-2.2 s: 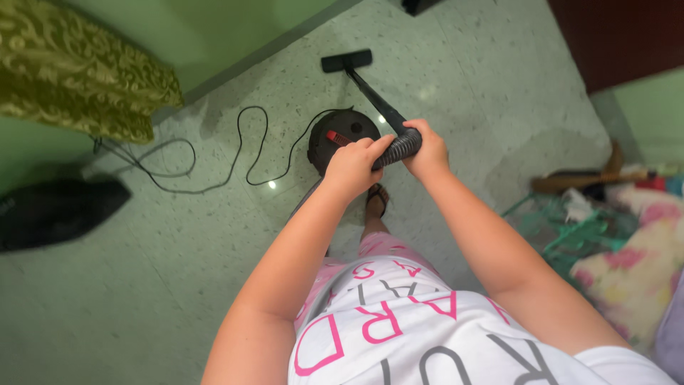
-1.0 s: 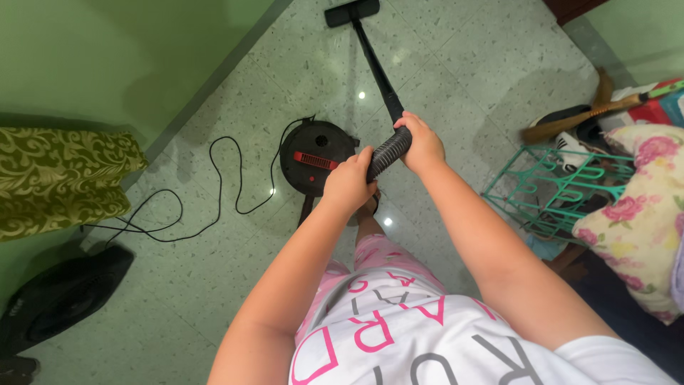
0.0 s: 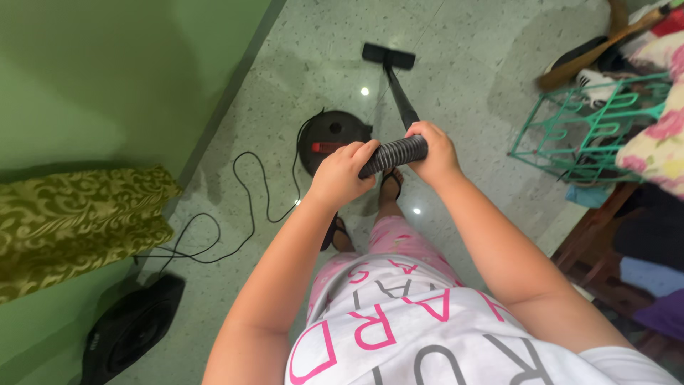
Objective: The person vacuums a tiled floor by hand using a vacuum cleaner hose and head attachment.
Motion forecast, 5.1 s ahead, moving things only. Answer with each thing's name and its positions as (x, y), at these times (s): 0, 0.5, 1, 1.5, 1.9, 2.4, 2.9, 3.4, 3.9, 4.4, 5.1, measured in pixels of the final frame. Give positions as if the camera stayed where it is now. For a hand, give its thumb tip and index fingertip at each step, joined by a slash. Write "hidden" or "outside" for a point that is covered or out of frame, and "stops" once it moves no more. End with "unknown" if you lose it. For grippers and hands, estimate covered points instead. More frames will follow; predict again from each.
black vacuum hose with wand and floor head: (407, 113) (443, 45) (455, 93) (438, 118) (480, 67) (431, 168) (370, 283) (401, 291) (395, 329) outside outside
black vacuum canister with red handle: (332, 144) (332, 144) (334, 137) (350, 111) (339, 115) (339, 115) (339, 115) (339, 115) (339, 115) (339, 115) (335, 284)
left hand: (369, 177)/(377, 143) (395, 141)/(384, 112) (414, 142)/(402, 107) (371, 166)/(367, 137) (417, 146)/(411, 121) (401, 220)/(414, 188) (344, 323)/(363, 293) (371, 335)/(391, 312) (373, 383)/(358, 362) outside outside
right hand: (404, 151)/(410, 135) (437, 96)/(437, 78) (474, 87)/(491, 66) (429, 140)/(442, 120) (464, 105)/(469, 89) (411, 190)/(415, 180) (357, 290)/(367, 278) (384, 307)/(392, 297) (385, 338)/(390, 330) outside outside

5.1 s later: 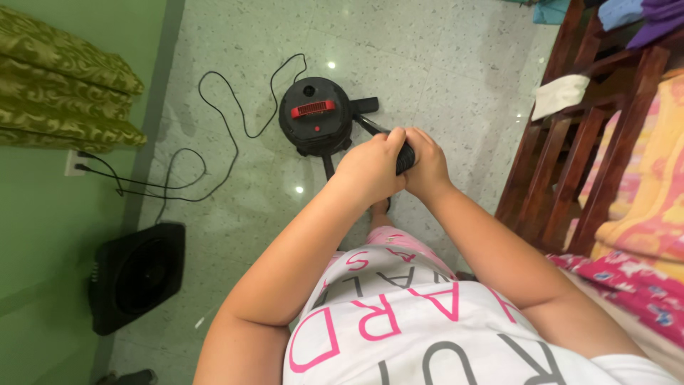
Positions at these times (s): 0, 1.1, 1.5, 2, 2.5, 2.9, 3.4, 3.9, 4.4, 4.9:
black vacuum hose with wand and floor head: (378, 129) (362, 216) (381, 175) (404, 151) (403, 178) (419, 114) (418, 187) (427, 208) (467, 104) (444, 150)
black vacuum canister with red handle: (316, 115) (309, 98) (309, 108) (308, 94) stops
left hand: (398, 180)/(397, 143) (356, 268)/(355, 236) (376, 226)/(379, 195) (406, 212)/(402, 177) (392, 225)/(403, 200) (402, 166)/(421, 135) (397, 228)/(425, 202) (410, 228)/(439, 214) (443, 146)/(466, 129) (410, 195)/(438, 165)
right hand: (387, 156)/(397, 142) (358, 250)/(358, 232) (381, 217)/(380, 197) (408, 195)/(408, 177) (395, 219)/(402, 201) (415, 150)/(419, 136) (407, 215)/(417, 197) (412, 222)/(423, 201) (447, 145)/(457, 128) (420, 184)/(432, 169)

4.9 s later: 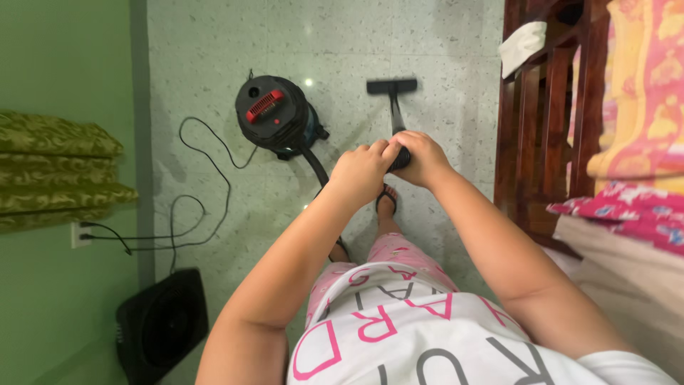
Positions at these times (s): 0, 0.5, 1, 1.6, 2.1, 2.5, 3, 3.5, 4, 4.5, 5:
black vacuum hose with wand and floor head: (399, 127) (384, 196) (426, 83) (411, 65) (401, 133) (416, 70) (444, 14) (431, 68) (413, 123) (456, 39) outside
left hand: (377, 179)/(395, 142) (357, 219)/(381, 188) (414, 133)/(432, 103) (399, 115)/(411, 86) (380, 144)/(396, 114) (421, 106)/(439, 83) (439, 62)/(452, 38) (410, 88)/(431, 63) (391, 126)/(418, 111) (436, 89)/(461, 70) (444, 63)/(457, 22)
right hand: (388, 167)/(394, 149) (368, 207)/(374, 189) (417, 116)/(414, 101) (397, 106)/(396, 94) (383, 136)/(388, 124) (417, 100)/(421, 89) (447, 32)/(438, 36) (413, 87)/(421, 64) (397, 131)/(403, 105) (444, 71)/(448, 58) (478, 21)/(479, 1)

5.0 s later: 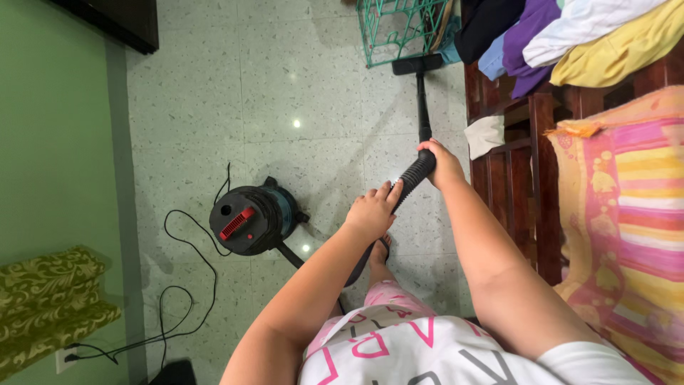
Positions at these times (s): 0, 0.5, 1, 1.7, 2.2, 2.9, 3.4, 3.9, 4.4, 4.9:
black vacuum hose with wand and floor head: (424, 134) (390, 223) (367, 313) (440, 181) (405, 204) (346, 329) (343, 206) (335, 221) (336, 322) (362, 229)
left hand: (391, 220)/(398, 183) (369, 265)/(378, 233) (344, 334)/(357, 311) (397, 256)/(404, 221) (398, 267)/(385, 225) (337, 360)/(347, 325) (347, 275)/(342, 229) (339, 269)/(332, 242) (319, 344)/(334, 318) (340, 265)/(357, 243)
right hand: (423, 164)/(421, 149) (378, 245)/(382, 231) (353, 319)/(362, 291) (434, 202)/(435, 191) (401, 227)/(400, 214) (331, 347)/(330, 306) (347, 245)/(342, 218) (344, 254)/(333, 238) (321, 321)/(332, 301) (346, 259)/(354, 243)

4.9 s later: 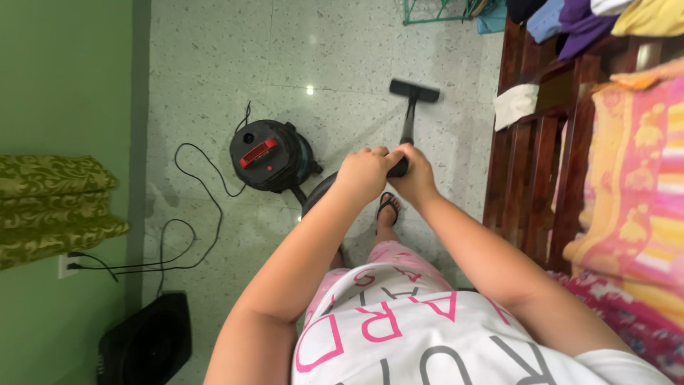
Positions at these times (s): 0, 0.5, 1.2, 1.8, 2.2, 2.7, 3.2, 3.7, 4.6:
black vacuum hose with wand and floor head: (406, 140) (434, 91) (363, 211) (423, 150) (477, 104) (393, 175) (321, 253) (334, 162) (317, 145)
left hand: (379, 173)/(399, 152) (393, 171)/(404, 132) (342, 224)/(358, 206) (401, 187)/(420, 170) (408, 163)/(427, 132) (365, 230)/(370, 193) (304, 300)/(305, 253) (337, 219)/(339, 180) (308, 189)/(304, 149)
right hand: (382, 173)/(394, 156) (420, 131)/(424, 112) (349, 222)/(358, 197) (401, 174)/(407, 169) (455, 142)/(465, 123) (377, 204)/(382, 188) (322, 254)/(322, 237) (346, 191)/(345, 175) (333, 152)/(327, 128)

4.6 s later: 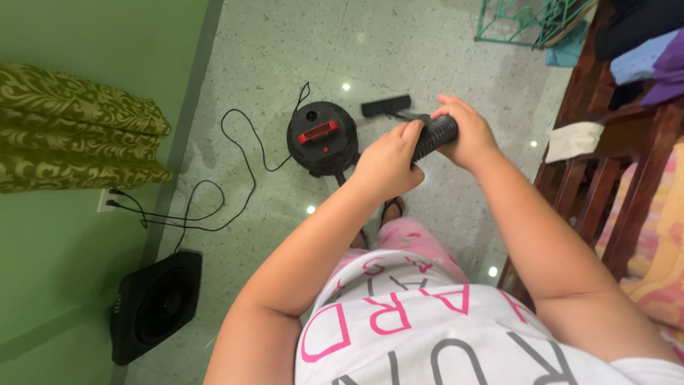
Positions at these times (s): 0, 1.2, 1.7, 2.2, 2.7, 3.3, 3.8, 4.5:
black vacuum hose with wand and floor head: (425, 128) outside outside outside outside outside outside outside
black vacuum canister with red handle: (323, 138) (323, 138) (326, 88) (315, 72) (307, 94) stops
left hand: (411, 169)/(418, 128) (426, 52)/(408, 33) (426, 18)/outside (413, 35)/(404, 3) outside (425, 19)/outside outside outside
right hand: (430, 140)/(437, 114) outside outside (427, 10)/outside outside (437, 9)/outside (435, 11)/outside (460, 1)/outside

